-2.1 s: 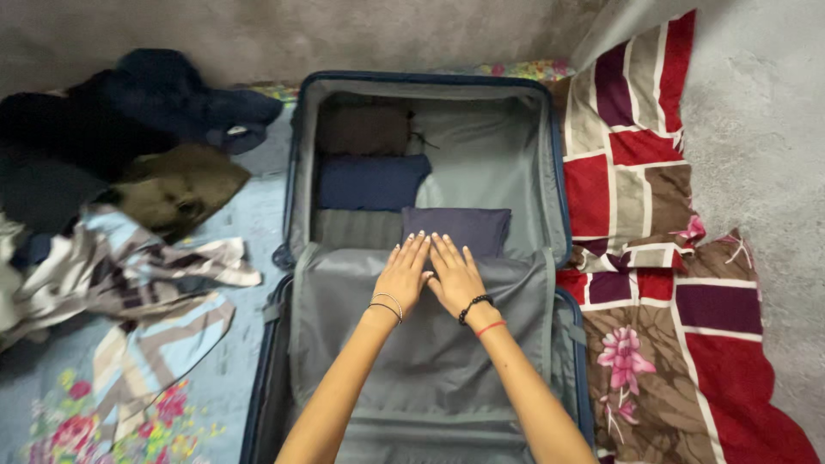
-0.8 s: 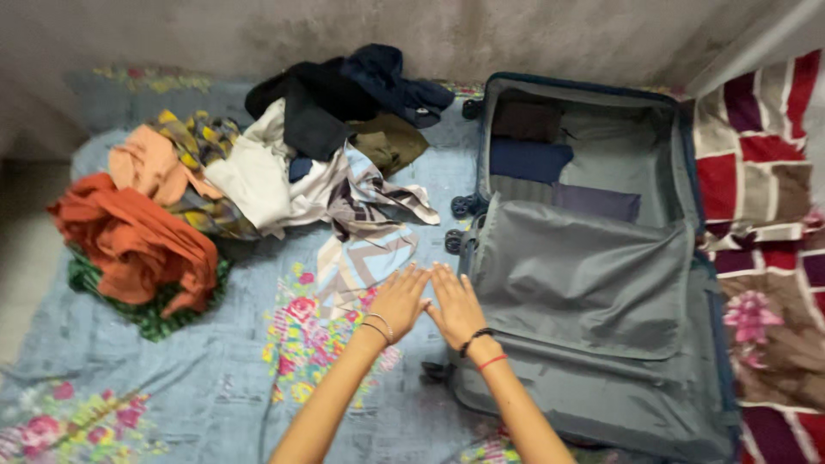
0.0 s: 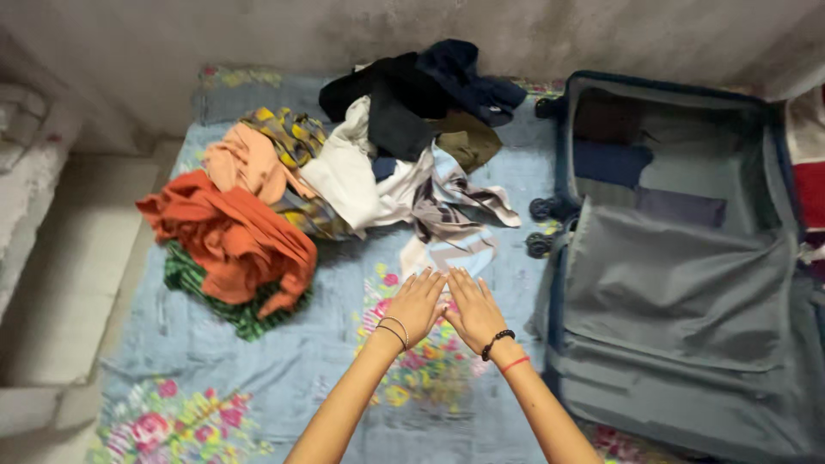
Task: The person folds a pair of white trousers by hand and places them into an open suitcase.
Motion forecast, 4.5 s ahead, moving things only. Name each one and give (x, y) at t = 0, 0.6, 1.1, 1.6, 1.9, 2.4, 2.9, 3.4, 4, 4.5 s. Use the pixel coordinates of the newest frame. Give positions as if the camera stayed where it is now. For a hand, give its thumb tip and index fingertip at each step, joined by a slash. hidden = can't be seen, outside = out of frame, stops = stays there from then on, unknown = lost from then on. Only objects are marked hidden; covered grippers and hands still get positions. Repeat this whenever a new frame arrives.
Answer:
white cargo trousers: (346, 173) (346, 173) (346, 173) (360, 185) (370, 170) (362, 188) (342, 224) (311, 242) (392, 306) (416, 334)
left hand: (443, 307)/(443, 276) (373, 227)/(376, 203) (355, 159)/(337, 126) (364, 164)/(360, 162) (377, 203)/(373, 200) (330, 181)/(345, 186) (322, 254)/(322, 238) (281, 276)/(284, 260) (360, 337)/(376, 328) (384, 373)/(376, 345)
right hand: (444, 313)/(449, 275) (372, 233)/(381, 202) (354, 212)/(362, 184) (371, 192)/(383, 177) (381, 187)/(395, 175) (392, 226)/(376, 208) (366, 266)/(365, 238) (328, 269)/(325, 226) (401, 320)/(392, 299) (443, 361)/(430, 347)

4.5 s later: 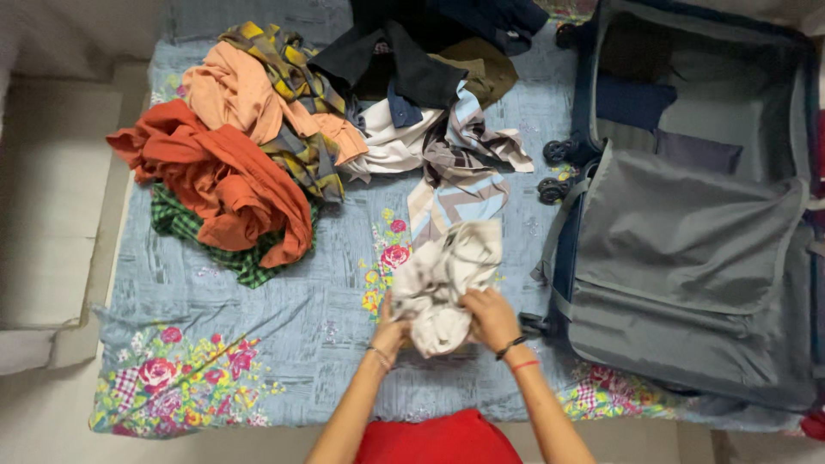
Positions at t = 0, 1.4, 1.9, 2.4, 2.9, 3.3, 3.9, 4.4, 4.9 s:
white cargo trousers: (443, 286) (397, 337) (320, 329) (282, 339) (301, 327) (327, 338) (348, 328) (364, 326) (357, 330)
left hand: (410, 322)/(399, 294) (348, 322)/(339, 306) (257, 334)/(246, 327) (199, 385)/(174, 389) (320, 371)/(317, 350) (348, 398)/(337, 397) (382, 310)/(400, 290) (386, 235)/(387, 229) (378, 239)/(386, 220)
right hand: (475, 314)/(462, 301) (439, 287)/(443, 283) (382, 254)/(377, 243) (298, 296)/(281, 270) (431, 361)/(415, 328) (460, 357)/(454, 328) (517, 302)/(515, 297) (490, 263)/(498, 240) (519, 240)/(521, 235)

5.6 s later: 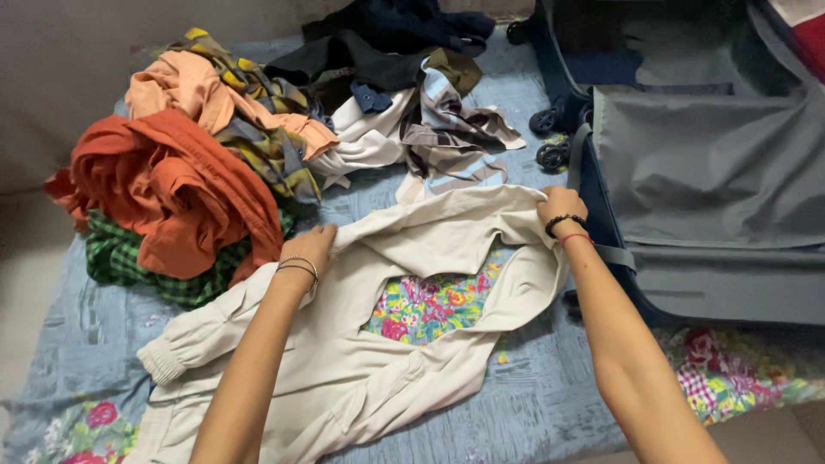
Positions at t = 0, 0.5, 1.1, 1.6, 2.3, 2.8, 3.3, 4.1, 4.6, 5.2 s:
white cargo trousers: (342, 335) (331, 356) (325, 346) (339, 340) (341, 307) (345, 313) (321, 316) (338, 311) (348, 307) (343, 307)
left hand: (332, 259)/(331, 231) (267, 351)/(293, 287) (227, 349)/(265, 302) (220, 313)/(236, 283) (175, 261)/(148, 237) (168, 296)/(144, 287) (178, 314)/(136, 324) (442, 339)/(441, 320) (505, 412)/(486, 398) (496, 322)/(482, 309)
right hand: (541, 204)/(541, 197) (545, 204)/(548, 198) (384, 267)/(353, 246) (383, 257)/(370, 244) (365, 185)/(363, 179) (301, 296)/(284, 274) (288, 418)/(287, 400) (548, 287)/(533, 275) (570, 308)/(569, 291) (595, 251)/(597, 237)

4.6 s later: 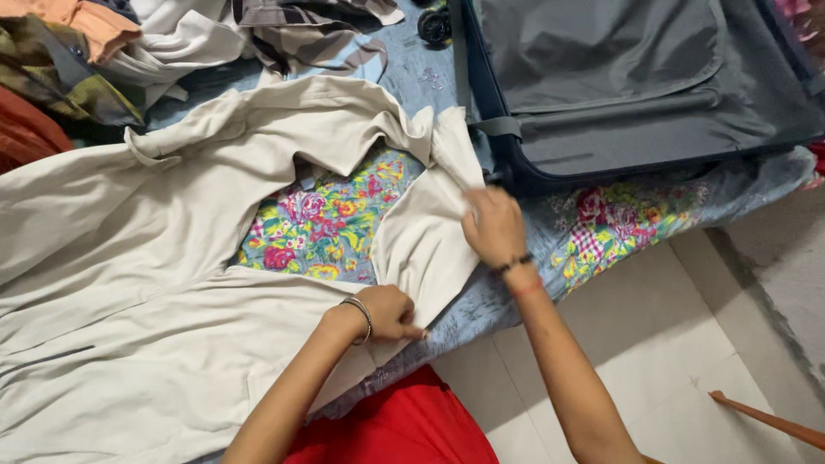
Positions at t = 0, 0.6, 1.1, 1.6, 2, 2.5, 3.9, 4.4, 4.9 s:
white cargo trousers: (213, 264) (201, 266) (201, 258) (187, 263) (190, 272) (221, 268) (239, 281) (248, 258) (243, 266)
left hand: (418, 331)/(399, 322) (400, 243)/(384, 233) (481, 217)/(474, 207) (481, 233)/(474, 226) (420, 255)/(396, 255) (346, 225)/(322, 225) (193, 90)/(196, 75) (228, 91)/(228, 77) (275, 137)/(281, 116)
right hand: (469, 213)/(466, 195) (487, 146)/(487, 129) (633, 230)/(651, 210) (593, 220)/(606, 223) (601, 202)/(608, 216) (575, 216)/(594, 206) (472, 49)/(477, 47) outside (489, 12)/outside

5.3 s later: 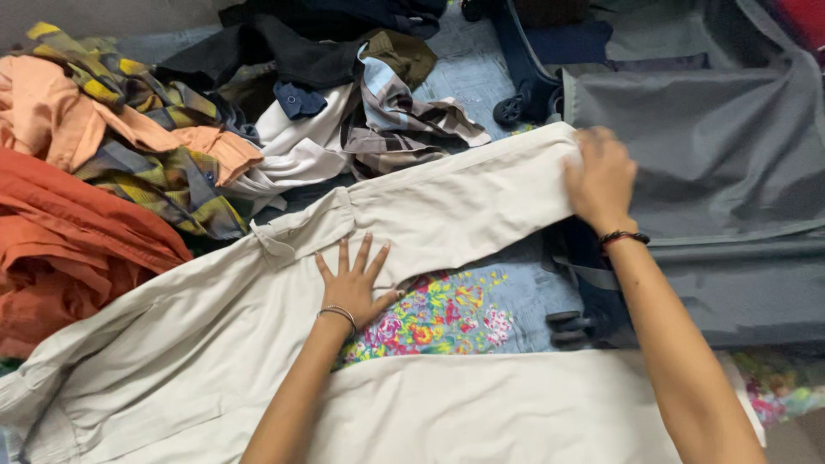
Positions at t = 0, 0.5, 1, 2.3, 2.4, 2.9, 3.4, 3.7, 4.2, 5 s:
white cargo trousers: (297, 348) (324, 341) (337, 341) (337, 341) (337, 341) (337, 341) (340, 355) (336, 360) (370, 405) (361, 449)
left hand: (399, 295)/(386, 245) (399, 289)/(402, 257) (382, 344)/(375, 301) (271, 403)/(249, 367) (223, 390)/(209, 356) (124, 337)/(84, 311) (61, 338)/(46, 322) (71, 374)/(23, 378) outside/(62, 422) outside
right hand: (559, 170)/(571, 140) (595, 176)/(583, 160) (542, 276)/(523, 248) (368, 444)/(359, 416) (357, 410)/(355, 386) (305, 262)/(271, 223) (281, 242)/(273, 228) (285, 282)/(272, 258) outside outside

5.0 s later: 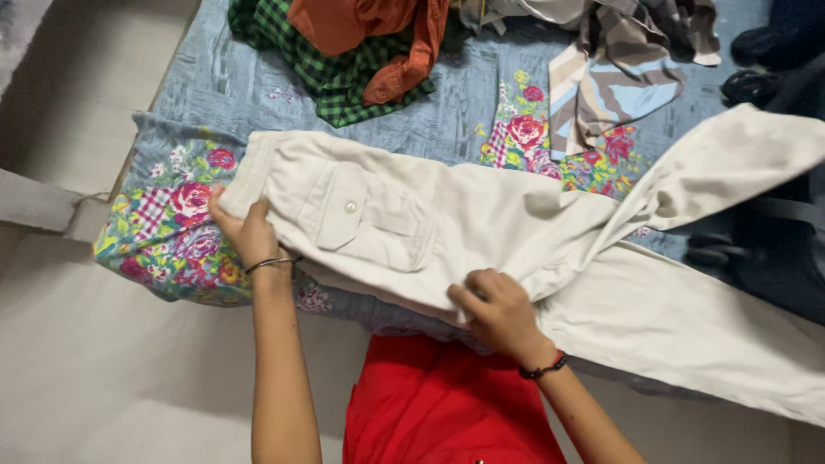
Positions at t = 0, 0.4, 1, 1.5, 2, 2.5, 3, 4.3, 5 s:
white cargo trousers: (490, 251) (496, 252) (500, 268) (490, 268) (495, 205) (488, 188) (508, 191) (531, 198) (521, 199)
left hand: (266, 203)/(224, 185) (262, 197)/(256, 161) (318, 158)/(314, 145) (319, 162)/(313, 155) (326, 96)/(293, 86) (333, 90)/(321, 49) (356, 149)/(336, 111) (541, 256)/(552, 221) (561, 261)/(587, 236)
right hand: (464, 306)/(454, 292) (465, 267)/(465, 250) (483, 278)/(491, 267) (457, 190)/(468, 221) (486, 87)/(490, 96) (477, 108)/(488, 83) (498, 257)/(501, 222) (662, 256)/(678, 235) (792, 335)/(801, 329)

